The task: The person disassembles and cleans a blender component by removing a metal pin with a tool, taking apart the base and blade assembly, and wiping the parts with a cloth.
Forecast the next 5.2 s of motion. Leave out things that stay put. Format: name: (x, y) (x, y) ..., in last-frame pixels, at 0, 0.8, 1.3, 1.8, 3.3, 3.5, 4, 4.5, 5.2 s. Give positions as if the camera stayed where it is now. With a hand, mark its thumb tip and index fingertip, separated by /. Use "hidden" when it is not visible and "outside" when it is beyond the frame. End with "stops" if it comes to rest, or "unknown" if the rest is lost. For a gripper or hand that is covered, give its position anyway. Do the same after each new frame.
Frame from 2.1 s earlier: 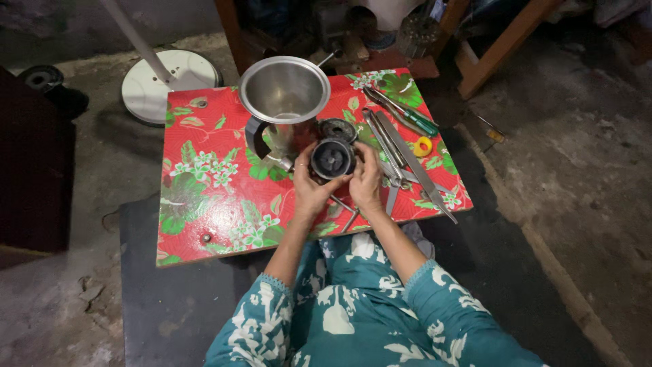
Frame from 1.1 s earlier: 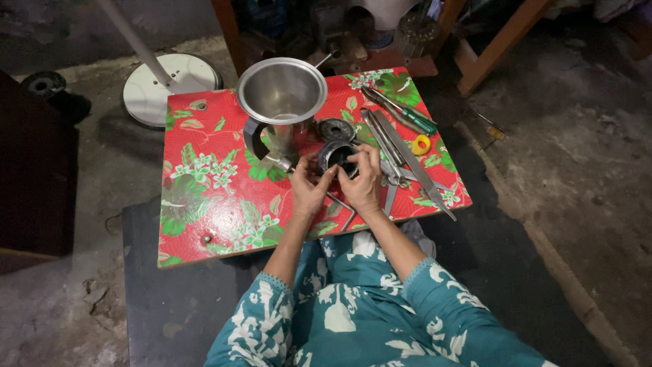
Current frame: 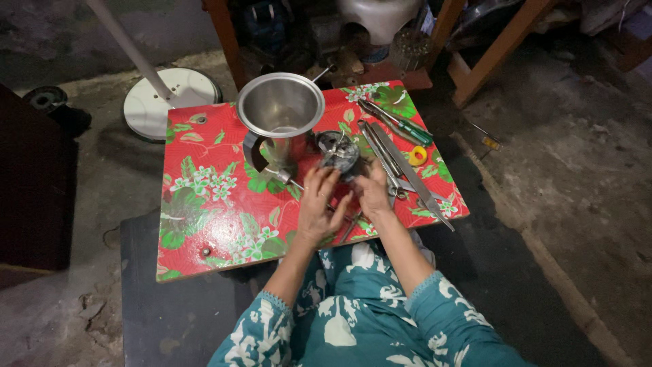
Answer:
round blender blade assembly: (340, 158) (335, 174) (339, 171) (339, 174) (331, 170) stops
left hand: (348, 196)/(337, 171) (353, 197)/(323, 161) (355, 193)/(328, 153) (360, 196)/(328, 154) (350, 185)/(317, 158) stops
right hand: (353, 175)/(359, 156) (354, 168)/(343, 157) (356, 159)/(344, 156) (359, 163)/(347, 159) (350, 166)/(341, 161) stops

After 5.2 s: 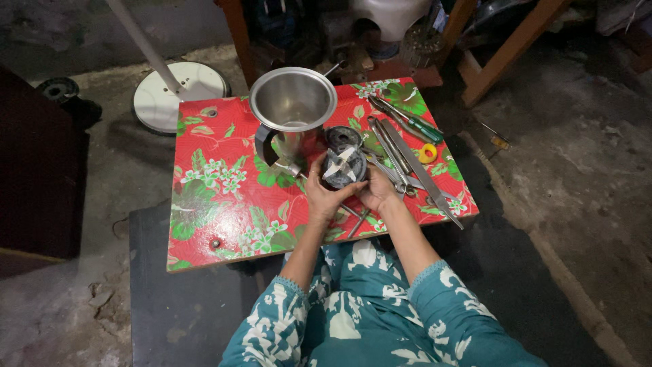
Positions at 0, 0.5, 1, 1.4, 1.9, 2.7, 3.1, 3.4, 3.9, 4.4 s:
white cloth with blue stripe: hidden hidden hidden hidden (407, 257) (385, 165) (393, 155) (413, 170) (363, 175) (367, 289)
dark brown rag: hidden hidden hidden hidden hidden (384, 98) (387, 102) (388, 120) (332, 124) (364, 151)
left hand: (362, 185)/(331, 153) (361, 180)/(321, 155) (354, 172)/(329, 141) (352, 171)/(341, 144) (355, 170)/(339, 143) (357, 178)/(328, 146) (361, 179)/(328, 148) (359, 176)/(318, 140) (349, 151)/(315, 113) (334, 296)/(347, 277)
right hand: (358, 163)/(348, 159) (365, 162)/(357, 158) (341, 159)/(342, 139) (342, 158)/(336, 142) (521, 217)/(538, 219) (385, 144)/(384, 124) (402, 138)/(397, 118) (430, 146)/(424, 124) (365, 104)/(339, 123) (354, 119)/(338, 113)

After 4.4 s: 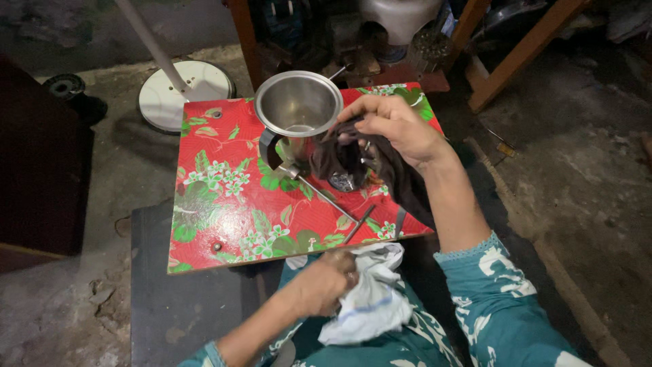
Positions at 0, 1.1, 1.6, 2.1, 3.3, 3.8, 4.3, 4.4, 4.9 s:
round blender blade assembly: (344, 176) (344, 176) (348, 171) (342, 173) (343, 164) (342, 163) (338, 165) (335, 168) (332, 170)
dark brown rag: (372, 158) (401, 159) (420, 156) (412, 206) (406, 212) (405, 212) (408, 212) (408, 214) (417, 216)
left hand: (335, 302)/(350, 283) (342, 154)/(339, 144) (358, 194)/(332, 154) (349, 189)/(329, 155) (342, 184)/(339, 159) (354, 192)/(326, 185) (356, 188)/(361, 196) (351, 184)/(355, 185) (344, 182)/(355, 193)
right hand: (363, 126)/(347, 119) (405, 135)/(411, 122) (438, 127)/(438, 118) (344, 172)/(359, 163) (363, 167)/(370, 161) (366, 170)/(376, 164) (357, 176)/(370, 173) stops

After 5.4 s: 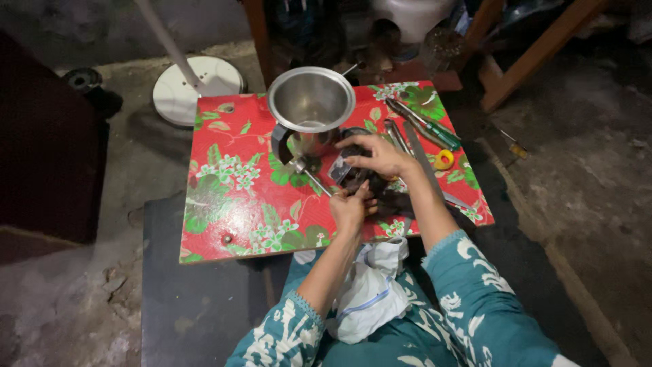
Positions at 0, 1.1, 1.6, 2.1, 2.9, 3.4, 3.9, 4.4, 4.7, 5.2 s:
round blender blade assembly: (348, 167) (357, 162) (357, 166) (358, 162) (362, 161) (360, 163) (357, 157) (353, 154) stops
dark brown rag: (382, 190) (428, 209) (428, 209) (428, 209) (428, 209) (428, 209) (428, 209) (428, 209) (390, 198) (383, 170)
left hand: (366, 181)/(365, 189) (340, 162)/(337, 146) (336, 157)/(342, 154) (332, 152)/(332, 145) (347, 164)/(346, 149) (342, 164)/(343, 152) (336, 171)/(316, 155) (345, 168)/(334, 152) (342, 166)/(333, 153) (336, 166)/(336, 158)
right hand: (347, 164)/(339, 147) (369, 153)/(371, 157) (372, 153)/(370, 156) (366, 148)/(371, 149) (381, 146)/(379, 156) (380, 147)/(378, 159) (371, 143)/(375, 159) (374, 155)/(386, 147) (398, 202)/(402, 196) (379, 136)/(387, 134)

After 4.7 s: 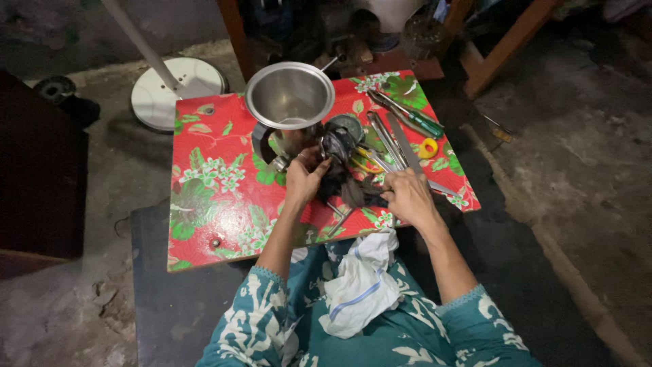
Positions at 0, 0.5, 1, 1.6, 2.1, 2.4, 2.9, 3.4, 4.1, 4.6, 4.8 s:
dark brown rag: (375, 192) (361, 164) (387, 193) (348, 171) (351, 176) (366, 190) (370, 188) (368, 185) (360, 181) (354, 179) (352, 178)
left hand: (329, 162)/(319, 150) (322, 163)/(322, 155) (299, 154)/(312, 164) (320, 166)/(310, 144) (313, 165)/(303, 145) (343, 172)/(325, 151) (345, 162)/(314, 149) (348, 165)/(321, 142) (381, 208)/(383, 198) (324, 144)/(319, 143) (321, 153)/(314, 151)
right hand: (385, 195)/(388, 189) (360, 131)/(369, 128) (314, 149)/(320, 141) (362, 175)/(369, 172) (326, 140)/(332, 138) (329, 145)/(341, 132) (332, 141)/(333, 135) (340, 140)/(348, 126) (340, 141)/(344, 140) (347, 140)/(347, 132) (343, 147)/(343, 137)

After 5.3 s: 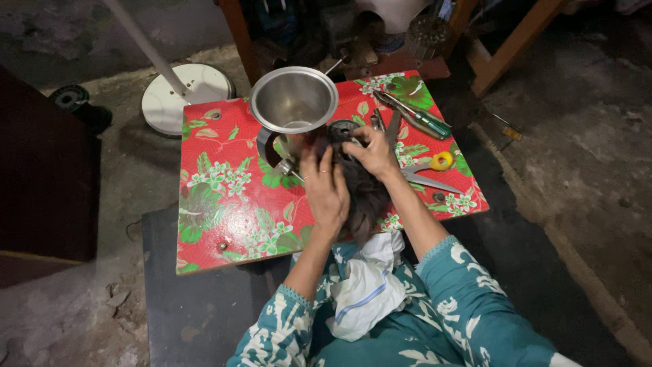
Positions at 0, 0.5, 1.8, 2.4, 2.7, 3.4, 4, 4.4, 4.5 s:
round blender blade assembly: (350, 149) (354, 147) (342, 157) (339, 170) (333, 172) (336, 165) (340, 167) stops
dark brown rag: (362, 191) (355, 191) (347, 198) (346, 204) (333, 213) stops
long flat metal file: (393, 128) (393, 128) (391, 144) (402, 131) (396, 105) (386, 130) stops
left hand: (337, 167)/(325, 147) (346, 164)/(324, 141) (313, 149)/(314, 140) (311, 158)/(322, 149) (307, 160)/(317, 149) (307, 153)/(320, 149) (308, 153)/(317, 146) (315, 149)/(323, 143) (314, 150)/(323, 144)
right hand: (346, 147)/(350, 136) (345, 148)/(356, 131) (371, 171)/(383, 164) (382, 151)/(400, 138) (389, 137)/(404, 117) (365, 158)/(375, 146) (366, 152)/(360, 153) (354, 158)/(355, 150) (379, 160)/(378, 143)

